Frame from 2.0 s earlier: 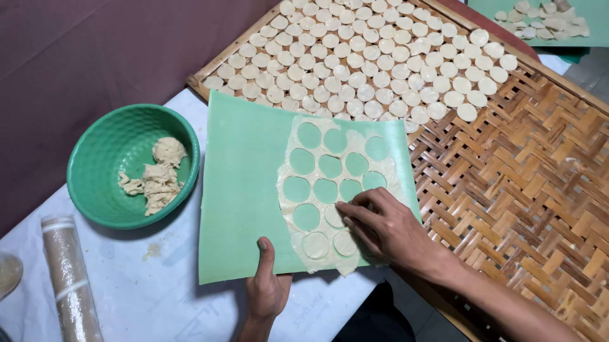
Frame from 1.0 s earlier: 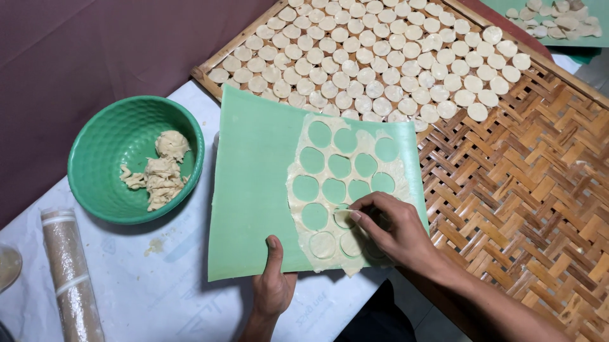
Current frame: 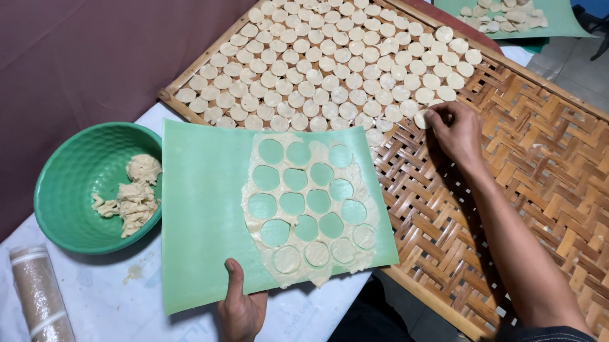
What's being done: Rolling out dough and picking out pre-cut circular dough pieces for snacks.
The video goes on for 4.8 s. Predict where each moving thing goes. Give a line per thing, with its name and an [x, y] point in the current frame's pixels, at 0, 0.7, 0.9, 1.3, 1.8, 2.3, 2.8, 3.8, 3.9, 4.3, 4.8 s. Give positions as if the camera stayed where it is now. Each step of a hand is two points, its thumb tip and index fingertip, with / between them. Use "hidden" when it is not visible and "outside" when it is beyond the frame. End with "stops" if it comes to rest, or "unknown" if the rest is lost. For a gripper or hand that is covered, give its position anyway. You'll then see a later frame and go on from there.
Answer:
round dough piece: [317, 254] [315, 245] [314, 246] [315, 245] [314, 247] [318, 252] [389, 153] [400, 126] stops
right hand: [429, 115]/[431, 114] [348, 232]/[337, 223] [331, 249]/[321, 236] [330, 234]/[325, 224] [325, 247]/[321, 234] [330, 257]/[327, 248] [395, 149]/[399, 150] [348, 240]/[340, 230] [346, 241]/[338, 229] [342, 241]/[345, 233] [343, 248]/[342, 241]

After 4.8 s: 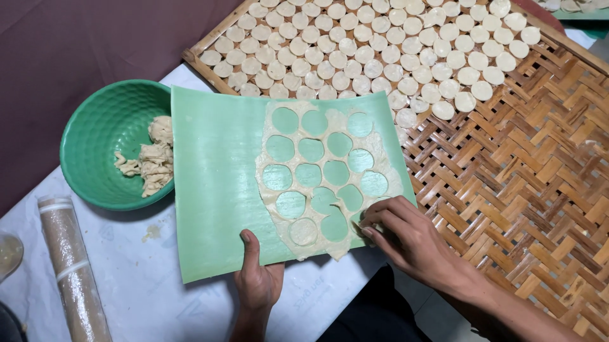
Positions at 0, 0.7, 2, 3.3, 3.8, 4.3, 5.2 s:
green plastic mat: [287, 179] [271, 188] [263, 200] [257, 204] [279, 200] [288, 201] hidden
sheet of dough: [323, 177] [310, 179] [303, 185] [296, 190] [314, 187] [321, 188] hidden
round dough piece: [363, 226] [419, 128] [426, 117] stops
round dough piece: hidden [374, 206] [373, 210] [417, 136] stops
round dough piece: [303, 232] [292, 234] [292, 244] [284, 247] [299, 251] [306, 258] [401, 146]
left hand: [248, 236]/[245, 203] [234, 241]/[233, 207] [233, 260]/[228, 224] [225, 264]/[220, 229] [246, 265]/[247, 228] [260, 266]/[256, 234] unknown
right hand: [366, 232]/[366, 225] [425, 121]/[427, 125] [374, 213]/[376, 207] [396, 165]/[397, 147] [320, 258]/[302, 237] [309, 265]/[311, 259] [403, 145]/[407, 142]

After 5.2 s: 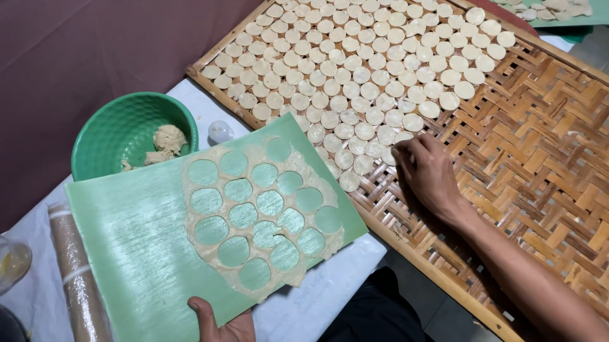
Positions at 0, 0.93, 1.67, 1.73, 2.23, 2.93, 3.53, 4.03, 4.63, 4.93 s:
green plastic mat: hidden [213, 287] [215, 260] [216, 259] [212, 250] [217, 252] [214, 250] [211, 250] stops
sheet of dough: hidden [249, 250] [247, 236] [250, 235] [242, 226] [241, 216] [238, 215] [235, 217] [222, 218] [222, 224]
small white round cutter: [220, 133] [220, 133] [318, 219] [331, 225] [238, 296] [304, 198] [297, 206] hidden hidden hidden
right hand: [392, 154]/[396, 152] [277, 169]/[277, 149] [315, 233]/[311, 199] [333, 227]/[329, 207] [234, 310]/[239, 278] [292, 196]/[311, 186] [282, 210]/[305, 193] [262, 186]/[287, 176] [234, 193]/[254, 179] [223, 195]/[241, 182]

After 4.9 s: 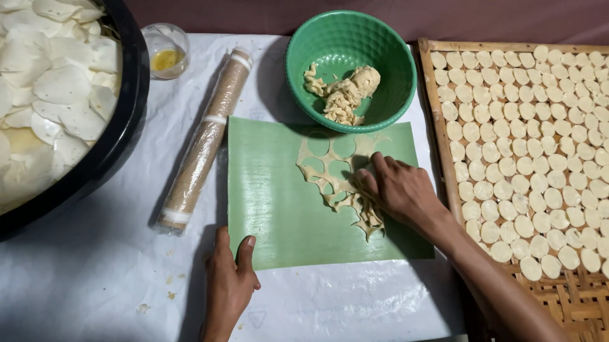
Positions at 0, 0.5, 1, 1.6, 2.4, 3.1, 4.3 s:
green plastic mat: [326, 193] [335, 207] [339, 213] stops
sheet of dough: [341, 181] [350, 194] [352, 203] [352, 207] [359, 236] [356, 235] [350, 203]
small white round cutter: hidden hidden hidden hidden [338, 195] [398, 131] [396, 129]
right hand: [370, 163]/[387, 165] [396, 144]/[415, 148] [372, 168]/[388, 160] [342, 153]/[363, 149] [339, 195]/[353, 185] [390, 145]/[420, 114] [357, 218]/[351, 187]

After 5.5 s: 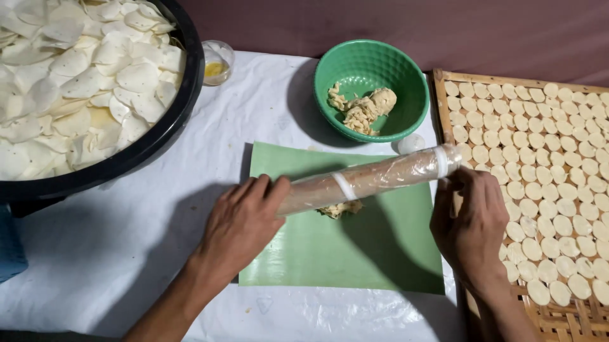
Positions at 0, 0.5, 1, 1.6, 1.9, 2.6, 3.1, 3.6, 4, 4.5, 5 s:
plastic-wrapped rolling pin: [354, 182] [340, 196] [338, 210] [333, 210] [335, 194] [335, 200] [333, 234] [336, 241] [337, 219] [337, 215] [344, 254]
left hand: [273, 214]/[275, 186] [322, 195]/[297, 172] [312, 187]/[301, 156] [302, 218]/[302, 187] [319, 162]/[295, 138] [316, 175]/[298, 148] [320, 255]/[304, 217] [314, 228]/[294, 195] [316, 195]/[291, 164] [323, 192]/[296, 155] [331, 282]/[306, 233]
right hand: [440, 176]/[455, 162] [374, 166]/[386, 179] [374, 183]/[376, 158] [378, 212]/[375, 190] [371, 172]/[385, 174] [373, 177]/[384, 148] [380, 227]/[392, 194] [362, 217]/[375, 184] [363, 189]/[382, 157] [365, 180]/[386, 153] [383, 257]/[394, 217]

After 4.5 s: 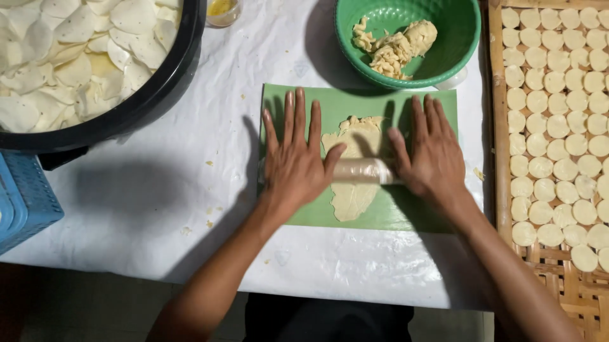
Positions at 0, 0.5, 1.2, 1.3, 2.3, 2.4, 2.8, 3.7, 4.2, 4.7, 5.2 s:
plastic-wrapped rolling pin: [358, 171] [363, 212] [344, 196] [350, 187] [357, 151] [357, 159] [351, 155] [353, 154] [357, 157] [355, 168] [362, 194]
left hand: [343, 146]/[313, 104] [347, 240]/[322, 189] [302, 210]/[305, 178] [307, 198]/[313, 170] [352, 150]/[327, 100] [350, 164]/[335, 116] [344, 138]/[325, 110] [344, 136]/[327, 99] [339, 117]/[312, 82] [330, 145]/[316, 111] [342, 207]/[321, 169]
right hand: [391, 133]/[418, 101] [405, 217]/[421, 175] [467, 192]/[477, 161] [446, 185]/[459, 155] [402, 134]/[411, 128] [401, 142]/[407, 130] [406, 130]/[416, 122] [404, 134]/[414, 113] [400, 144]/[419, 108] [397, 143]/[415, 113] [398, 197]/[417, 157]

